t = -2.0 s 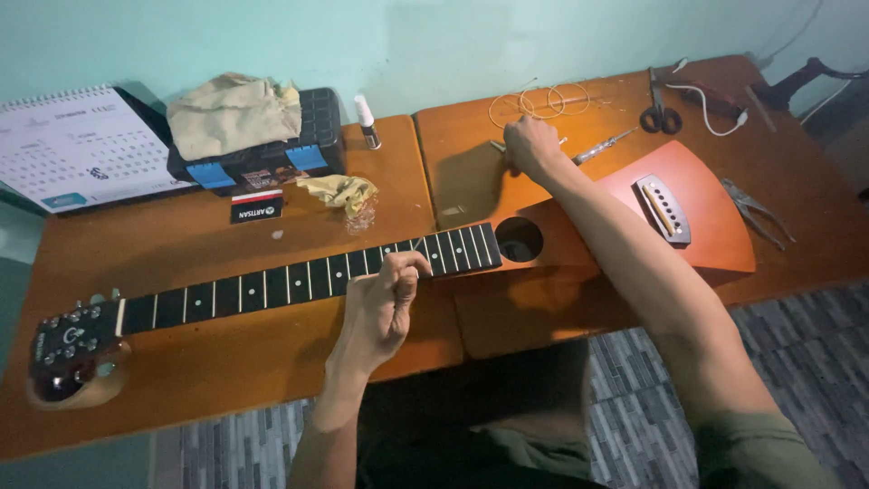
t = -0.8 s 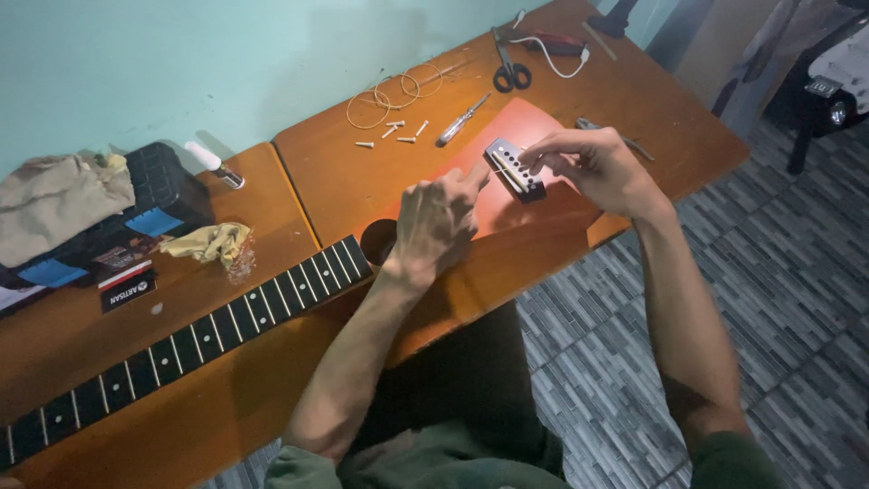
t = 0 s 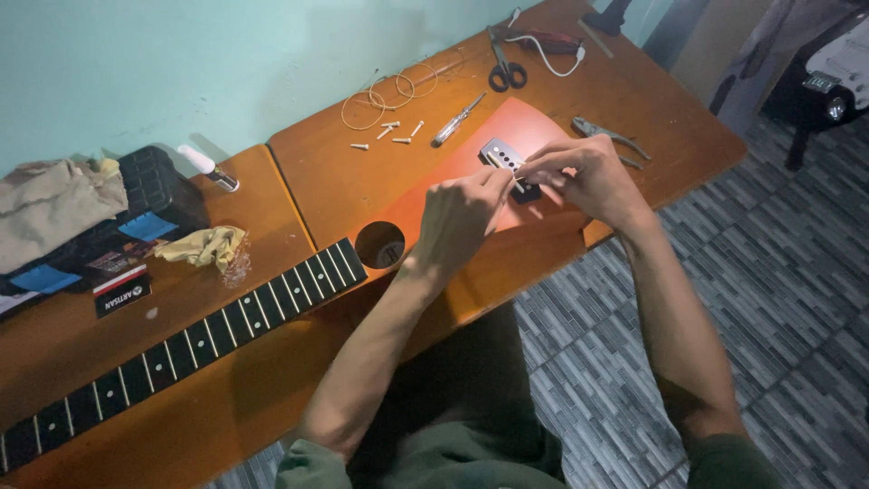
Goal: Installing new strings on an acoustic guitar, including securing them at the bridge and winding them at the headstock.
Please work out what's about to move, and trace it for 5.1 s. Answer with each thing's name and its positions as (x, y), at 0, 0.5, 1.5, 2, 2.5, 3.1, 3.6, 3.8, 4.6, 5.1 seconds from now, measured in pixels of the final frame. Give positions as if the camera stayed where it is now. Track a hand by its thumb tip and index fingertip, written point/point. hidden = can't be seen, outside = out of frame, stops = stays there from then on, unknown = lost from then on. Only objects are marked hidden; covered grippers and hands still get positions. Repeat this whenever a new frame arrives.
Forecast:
white bridge pin: (520, 175) (541, 176) (537, 169) (529, 175) (526, 176) (525, 179) hidden hidden hidden hidden
left hand: (505, 189)/(506, 185) (509, 180)/(511, 174) (507, 218)/(518, 191) (492, 188)/(498, 194) (510, 178)/(499, 197) (502, 168)/(499, 192) (509, 190)/(508, 202) (504, 195)/(502, 208) (500, 208)/(497, 211) (477, 172)/(471, 179)
right hand: (532, 174)/(516, 175) (543, 176)/(538, 170) (546, 165)/(533, 165) (533, 170)/(530, 174) (535, 170)/(523, 180) (532, 172)/(533, 184) (538, 185)/(532, 177) stops

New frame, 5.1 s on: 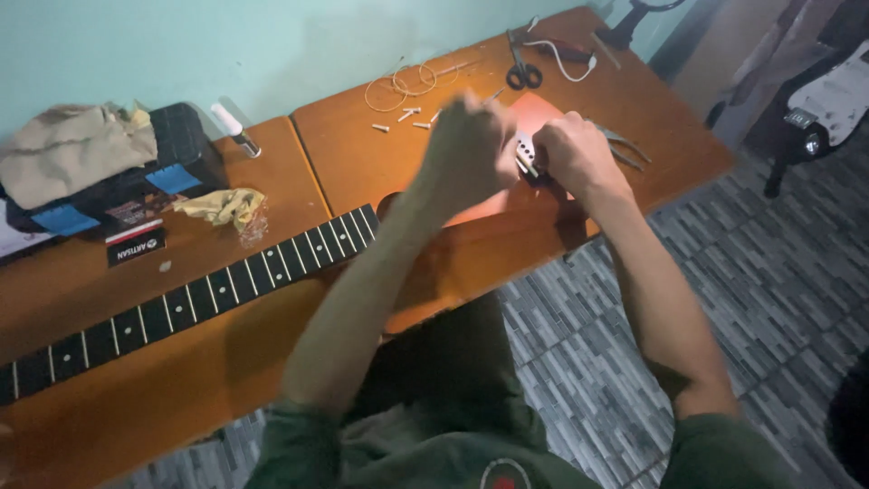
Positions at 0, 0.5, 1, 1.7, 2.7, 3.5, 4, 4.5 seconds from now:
bronze guitar string: hidden (357, 387) (346, 315) hidden hidden (71, 388) (172, 371) (229, 344)
left hand: (506, 145)/(499, 152) (497, 157)/(482, 159) (414, 169)/(407, 164) (392, 241)/(365, 263) outside (12, 399)/(26, 389) outside outside
right hand: (550, 160)/(539, 167) (556, 163)/(554, 169) (571, 166)/(549, 172) (565, 168)/(544, 170) unknown

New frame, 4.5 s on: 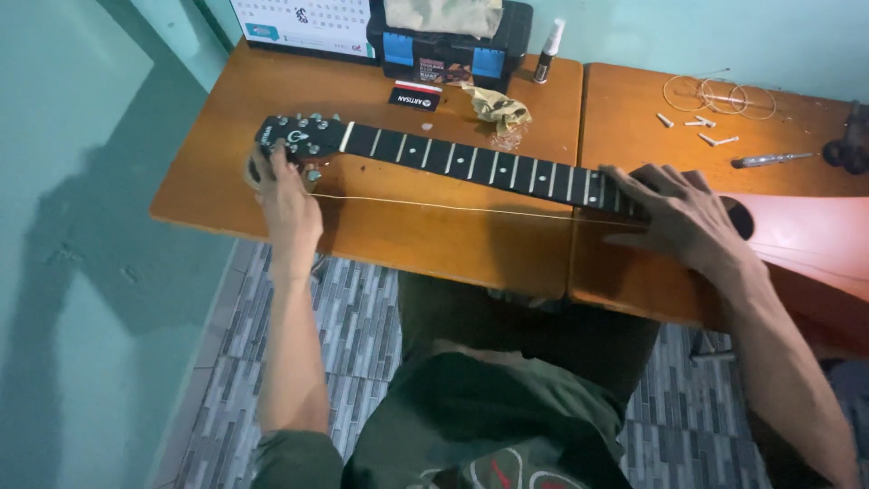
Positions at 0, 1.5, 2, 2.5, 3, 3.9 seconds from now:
bronze guitar string: (455, 208) hidden hidden hidden (630, 237) (669, 224)
left hand: (287, 168)/(282, 141) (559, 194)/(596, 156) (552, 158)/(592, 147) (546, 159)/(572, 158) (517, 180)/(570, 158) (625, 229)/(629, 243)

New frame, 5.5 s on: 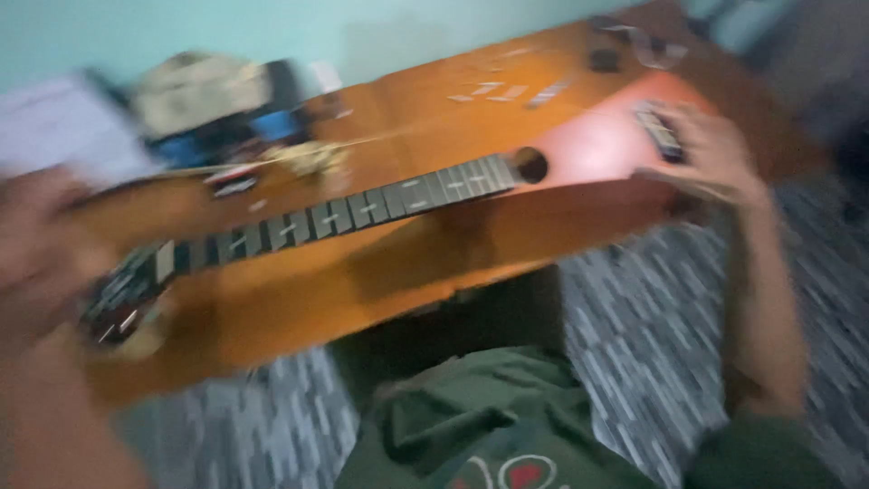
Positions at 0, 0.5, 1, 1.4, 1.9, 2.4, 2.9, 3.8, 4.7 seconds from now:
bronze guitar string: hidden (190, 228) (84, 277) (123, 292) (132, 281) (133, 283) (132, 284) (164, 271) (170, 264)
right hand: (637, 168)/(646, 105) (314, 231)/(282, 182) (78, 280)/(110, 272) (132, 288)/(128, 284) (146, 273)/(152, 278) (141, 278)/(146, 281) (142, 286)/(139, 282) (175, 263)/(175, 264) (182, 257)/(177, 261)

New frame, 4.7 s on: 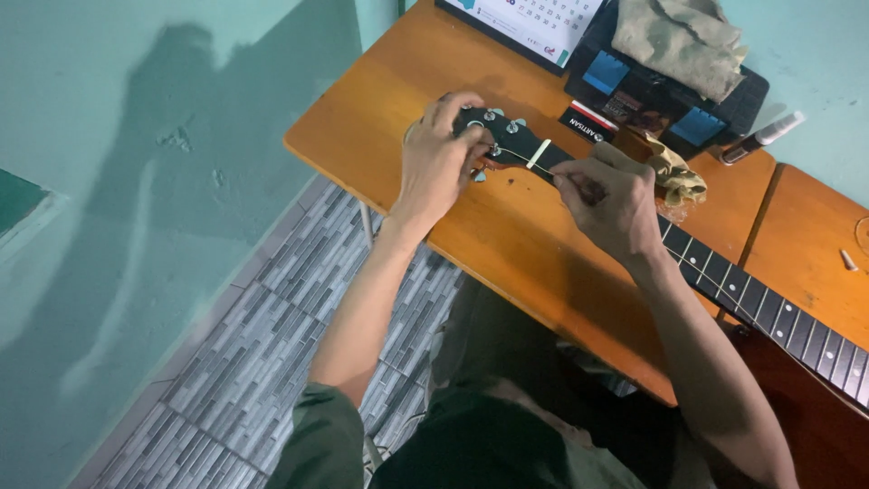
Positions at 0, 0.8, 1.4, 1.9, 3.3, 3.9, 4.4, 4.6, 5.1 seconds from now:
left hand: (480, 144)/(486, 144) (452, 186)/(473, 129) (482, 136)/(513, 79) (485, 142)/(548, 113) (491, 187)/(480, 206) (492, 180)/(480, 183) (490, 173)/(483, 202) (485, 186)/(477, 205) (496, 183)/(484, 185)

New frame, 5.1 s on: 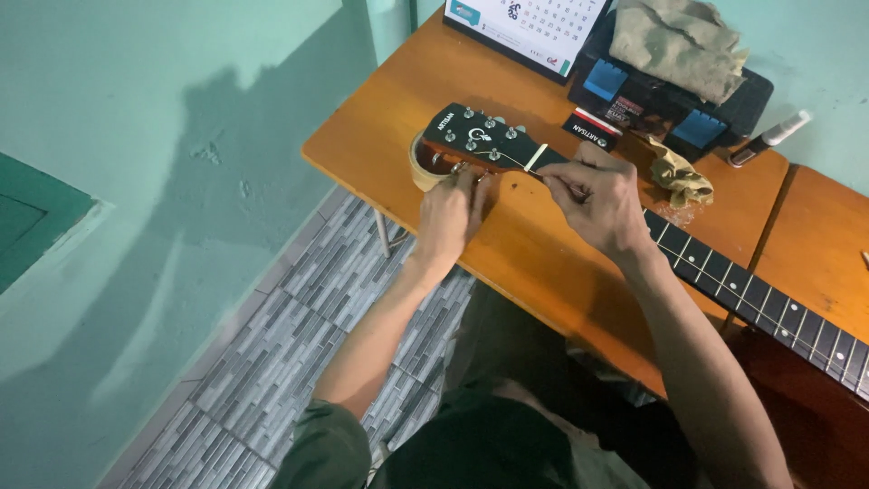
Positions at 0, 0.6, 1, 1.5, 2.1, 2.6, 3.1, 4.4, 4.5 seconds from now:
bronze guitar string: (538, 174) (539, 174) (539, 175) (537, 176) (538, 175) (540, 175) (542, 171) (565, 190) (566, 191)
left hand: (498, 188)/(487, 191) (501, 187)/(487, 189) (475, 174)/(479, 185) (490, 186)/(479, 204) (475, 170)/(485, 192) (490, 176)/(488, 192) (477, 173)/(482, 183) stops
right hand: (550, 175)/(543, 175) (551, 176)/(543, 176) (554, 174)/(545, 177) (551, 176)/(542, 177) (552, 176)/(542, 178) (554, 175)/(545, 175) (555, 174)/(545, 175) (593, 198)/(582, 196) (595, 198)/(582, 198)

